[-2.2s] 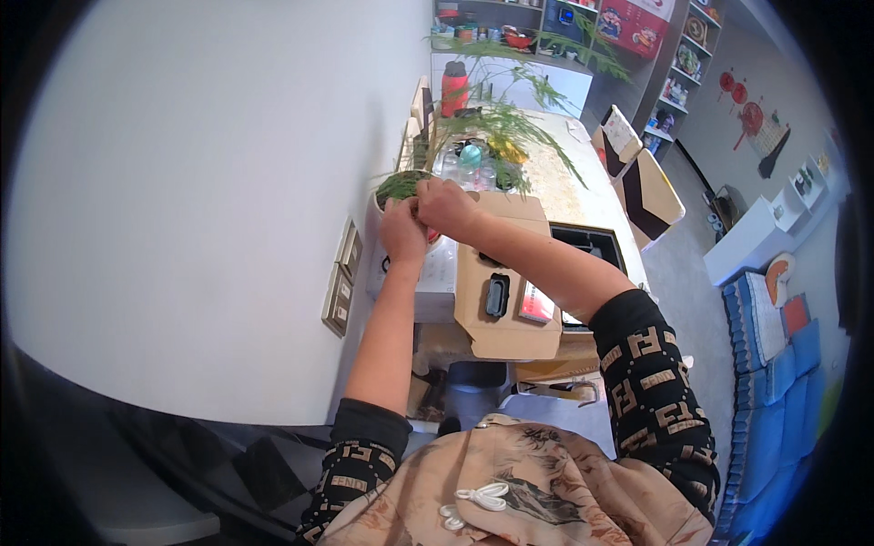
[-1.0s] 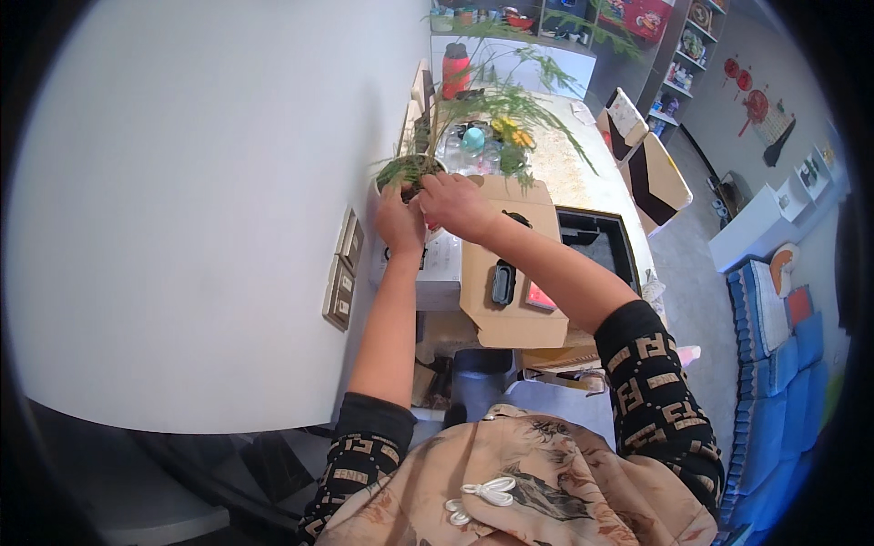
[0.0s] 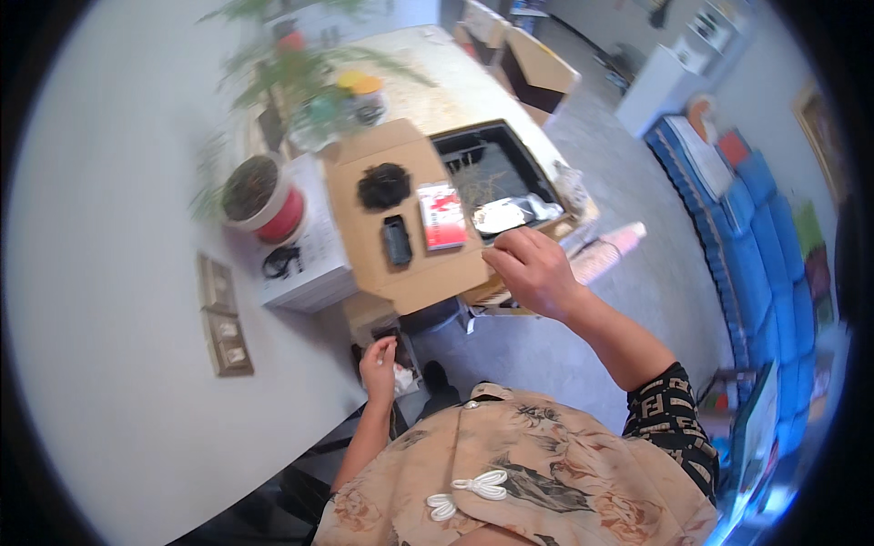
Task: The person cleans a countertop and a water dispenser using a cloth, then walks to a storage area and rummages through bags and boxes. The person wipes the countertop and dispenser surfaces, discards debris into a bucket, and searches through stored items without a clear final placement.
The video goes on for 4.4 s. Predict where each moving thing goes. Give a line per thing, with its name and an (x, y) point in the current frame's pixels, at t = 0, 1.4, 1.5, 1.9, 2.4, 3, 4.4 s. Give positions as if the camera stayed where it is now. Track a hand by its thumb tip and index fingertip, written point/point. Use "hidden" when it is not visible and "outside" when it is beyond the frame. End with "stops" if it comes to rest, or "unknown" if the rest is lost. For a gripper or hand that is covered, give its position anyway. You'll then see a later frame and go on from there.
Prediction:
crumpled white tissue: (403, 377) (577, 350) (578, 358) (565, 403) (542, 462) (549, 469) (535, 461)
small fern sprig: (488, 247) hidden hidden (588, 529) hidden hidden hidden
left hand: (392, 345)/(393, 339) (593, 347)/(590, 349) (595, 355)/(591, 356) (550, 417)/(544, 416) (544, 453)/(539, 451) (553, 459)/(547, 457) (547, 447)/(542, 447)
right hand: (504, 268)/(497, 256) (599, 533)/(598, 533) (597, 535)/(595, 534) (585, 535)/(584, 535) (574, 529)/(574, 528) (575, 530)/(576, 529) (557, 537)/(553, 540)

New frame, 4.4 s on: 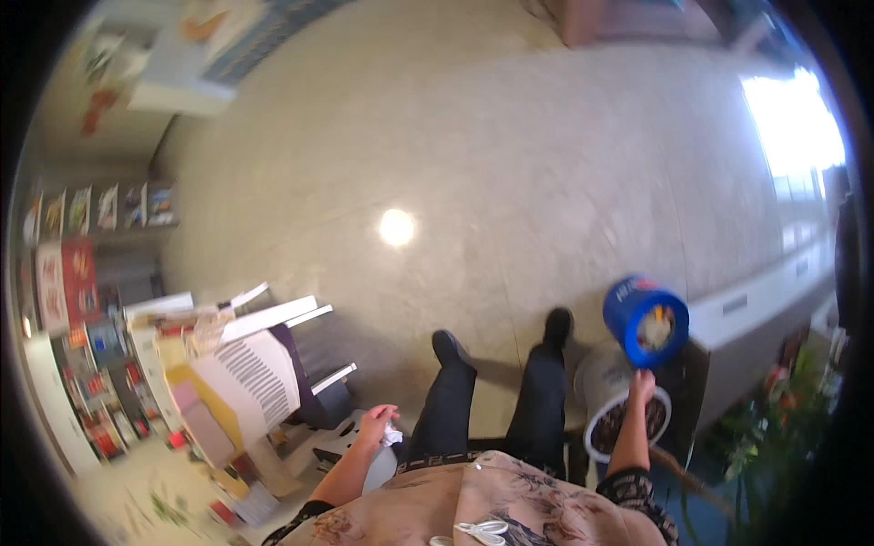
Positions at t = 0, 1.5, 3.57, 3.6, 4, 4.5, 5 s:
crumpled white tissue: (392, 435) (201, 330) (243, 151) (237, 151) (197, 148) (179, 152) (167, 155)
stained grey-white rag: hidden (150, 407) (205, 333) (205, 331) (185, 330) (190, 338) (206, 344)
left hand: (391, 410)/(395, 409) (215, 405)/(216, 386) (202, 331)/(205, 340) (198, 328)/(202, 337) (182, 330)/(186, 340) (187, 338)/(190, 348) (204, 352)/(209, 361)
right hand: (637, 368)/(639, 371) (201, 335)/(202, 328) (238, 148)/(243, 149) (232, 149)/(238, 150) (194, 149)/(199, 148) (226, 114)/(232, 108) (166, 159)/(169, 156)

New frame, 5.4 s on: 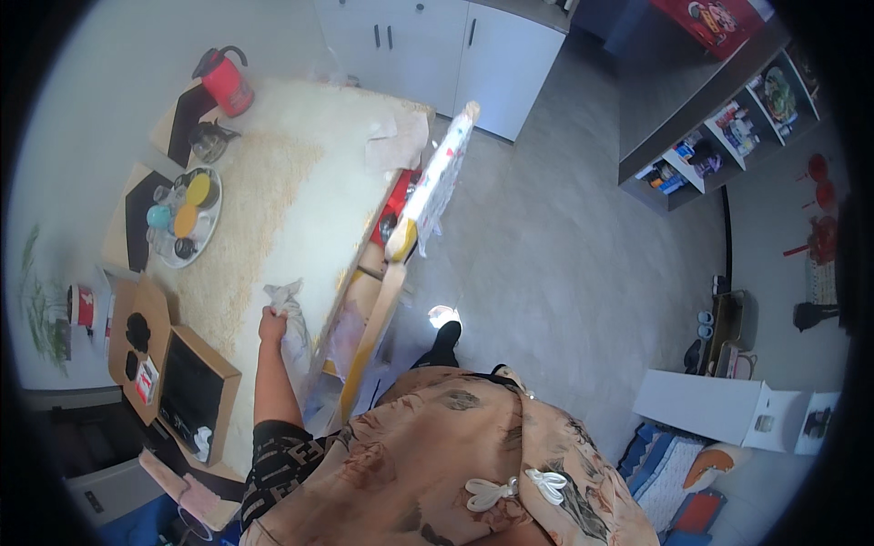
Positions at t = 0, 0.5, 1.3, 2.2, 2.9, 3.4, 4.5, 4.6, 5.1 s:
crumpled white tissue: (576, 393) (593, 278) (604, 194) (590, 198) (582, 203) (587, 198) (585, 210) stops
stained grey-white rag: (289, 317) (399, 133) (591, 177) (581, 179) (571, 186) (573, 182) (573, 193) stops
flat white wipe sheet: (396, 141) (396, 141) (391, 161) (393, 118) (405, 139) (473, 113) (405, 140) (405, 138) (405, 127)
left hand: (284, 312)/(272, 313) (388, 145)/(382, 139) (359, 158)/(353, 144) (389, 146)/(403, 133) (392, 148)/(391, 150) (445, 117)/(441, 114) (396, 141)/(389, 138) (392, 140)/(388, 132) (384, 149)/(385, 133)
right hand: (558, 420)/(560, 424) (599, 256)/(591, 254) (601, 163)/(587, 162) (587, 165)/(574, 168) (574, 171)/(566, 176) (576, 166)/(569, 172) (575, 178)/(572, 185) stops

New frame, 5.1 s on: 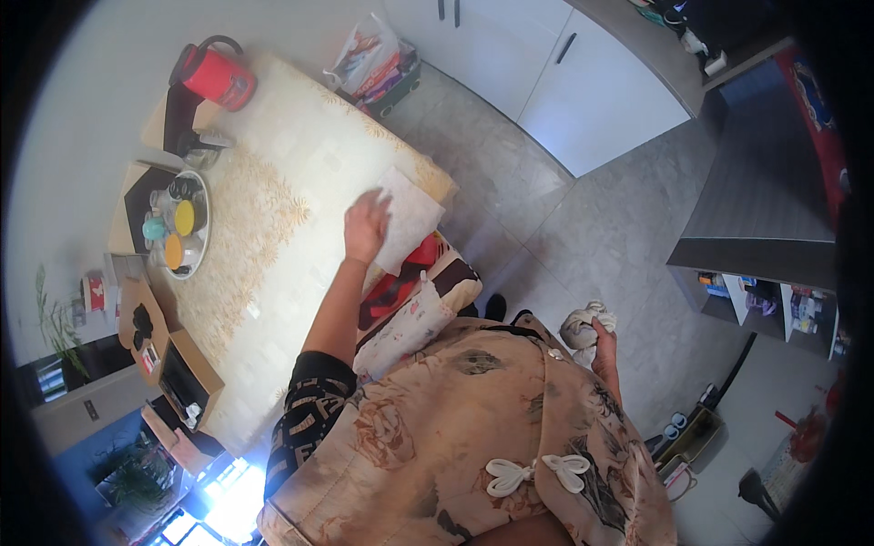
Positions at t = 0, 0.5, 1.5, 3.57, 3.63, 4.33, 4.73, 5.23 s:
crumpled white tissue: (583, 356) (588, 346) hidden (709, 37) (708, 38) (674, 10) (669, 24) (675, 63)
stained grey-white rag: (586, 326) (590, 317) (682, 171) (588, 4) stops
left hand: (382, 217)/(388, 197) (401, 230)/(398, 202) (624, 156)/(616, 132) (592, 10)/outside stops
right hand: (595, 318)/(591, 317) (599, 311)/(596, 309) (680, 170)/(672, 161) (710, 46)/(713, 43) (708, 45)/(710, 41) (674, 19)/(674, 11) (670, 34)/(668, 25) (686, 58)/(692, 55)

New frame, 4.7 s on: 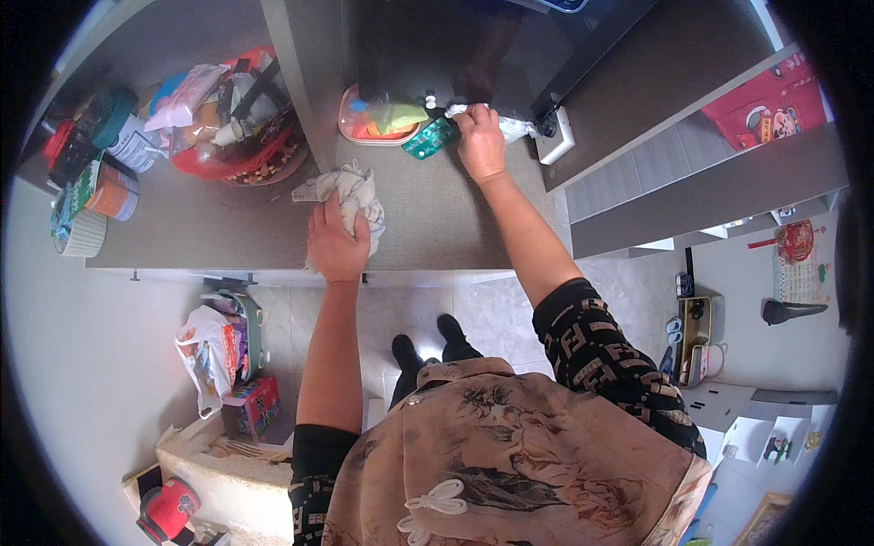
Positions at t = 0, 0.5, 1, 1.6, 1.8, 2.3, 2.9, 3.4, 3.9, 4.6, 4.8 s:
crumpled white tissue: (459, 112) (494, 173) (514, 161) (501, 150) (515, 136) (495, 108) (458, 105) (413, 83) (512, 106) outside (444, 20)
right hand: (468, 129)/(459, 118) (505, 150)/(510, 135) (511, 146)/(519, 149) (529, 134)/(518, 131) (528, 131)/(532, 126) (487, 112)/(494, 103) (463, 128)/(453, 111) (402, 114)/(400, 106) (519, 117)/(516, 96) outside (428, 54)/(421, 32)

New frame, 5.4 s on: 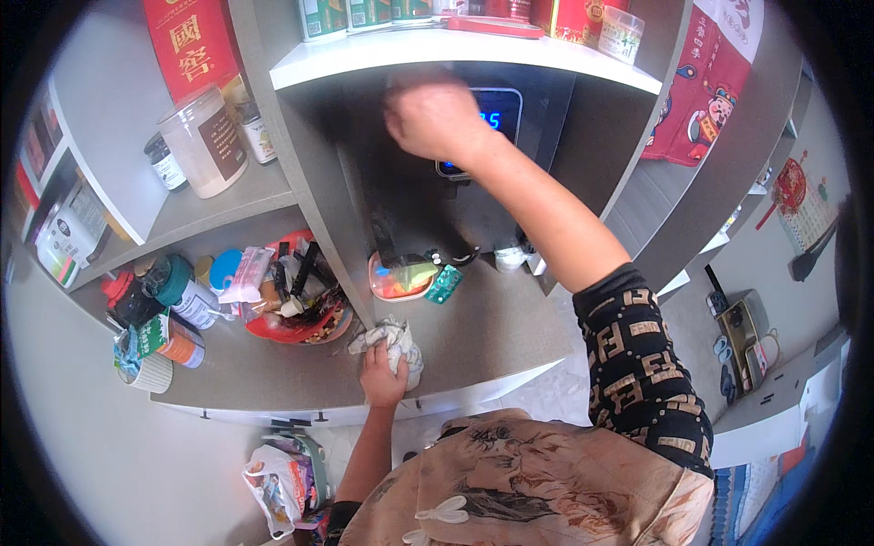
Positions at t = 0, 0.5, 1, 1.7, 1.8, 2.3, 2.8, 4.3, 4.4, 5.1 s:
crumpled white tissue: (407, 85) (482, 86) (523, 152) (446, 211) (501, 183) (419, 215) (528, 114) (548, 110) (550, 92) (517, 198)
stained grey-white rag: (392, 348) (391, 350) (391, 349) (390, 349) (390, 350) (390, 349) (357, 232) (352, 211) stops
left hand: (403, 359)/(383, 341) (402, 361)/(383, 343) (402, 362)/(382, 344) (402, 361)/(383, 343) (402, 362)/(384, 344) (404, 358)/(388, 339) (347, 243)/(331, 212) (330, 207)/(330, 180) stops
right hand: (396, 115)/(400, 109) (499, 77)/(495, 65) (512, 160)/(516, 143) (463, 210)/(451, 194) (511, 183)/(509, 164) (427, 232)/(413, 217) (536, 138)/(529, 115) (562, 136)/(560, 115) (563, 115)/(562, 96) (522, 209)/(517, 197)

